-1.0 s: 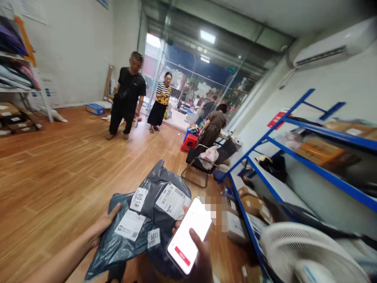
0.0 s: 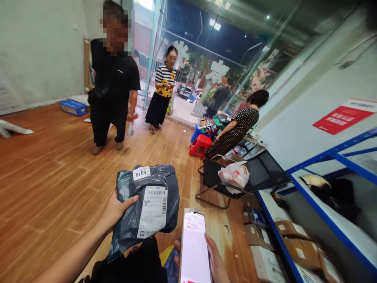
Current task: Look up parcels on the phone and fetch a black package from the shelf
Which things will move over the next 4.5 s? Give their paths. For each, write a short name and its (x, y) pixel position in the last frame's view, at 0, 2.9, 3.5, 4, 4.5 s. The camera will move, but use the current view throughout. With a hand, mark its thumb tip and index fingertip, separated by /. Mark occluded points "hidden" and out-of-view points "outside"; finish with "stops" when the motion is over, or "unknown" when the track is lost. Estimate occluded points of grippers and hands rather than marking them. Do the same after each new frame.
smartphone: (195, 250) (217, 119) (215, 115) (219, 117) (223, 115)
dark gray-green mailer bag labeled 6018: (145, 206) (208, 116) (209, 112) (213, 115) (217, 111)
left hand: (138, 193)/(130, 184) (210, 113)/(207, 114) (211, 110)/(209, 111) (214, 111)/(211, 113) (219, 108)/(216, 110)
right hand: (206, 232)/(187, 234) (220, 119)/(219, 120) (219, 114)/(217, 116) (225, 117)/(220, 116) (226, 114)/(223, 116)

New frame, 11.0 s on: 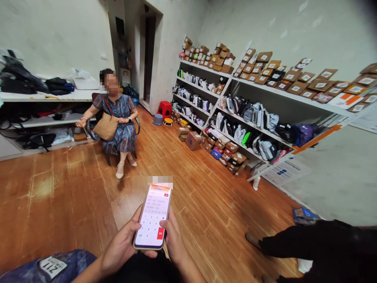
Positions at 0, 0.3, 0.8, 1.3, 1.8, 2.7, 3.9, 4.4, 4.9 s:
smartphone: (154, 216) (157, 215) (160, 215) (161, 214) (163, 213) (164, 215) (165, 219) stops
left hand: (143, 221)/(149, 200) (146, 220)/(152, 199) (151, 221)/(154, 199) (151, 219)/(153, 199) (153, 219)/(154, 199) (155, 221)/(159, 200) (156, 229)/(159, 203) stops
right hand: (161, 220)/(157, 202) (160, 216)/(159, 204) (156, 229)/(162, 204) (170, 217)/(164, 201) (165, 214)/(165, 202) (166, 217)/(166, 203) (183, 201)/(171, 203) (179, 209)/(172, 204) (181, 208)/(173, 203)

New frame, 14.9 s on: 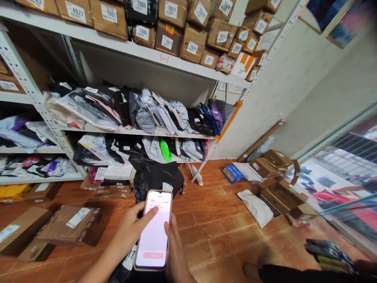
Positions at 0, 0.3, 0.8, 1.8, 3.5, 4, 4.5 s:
smartphone: (154, 230) (156, 226) (159, 226) (184, 249) hidden hidden outside
black plastic package: (151, 193) (154, 190) (158, 190) (185, 205) hidden hidden outside
left hand: (159, 205)/(157, 210) (166, 204)/(161, 207) (161, 211)/(163, 204) (182, 219)/(180, 232) unknown
right hand: (167, 220)/(161, 211) (168, 219)/(163, 208) (175, 216)/(165, 209) (206, 247)/(189, 232) unknown

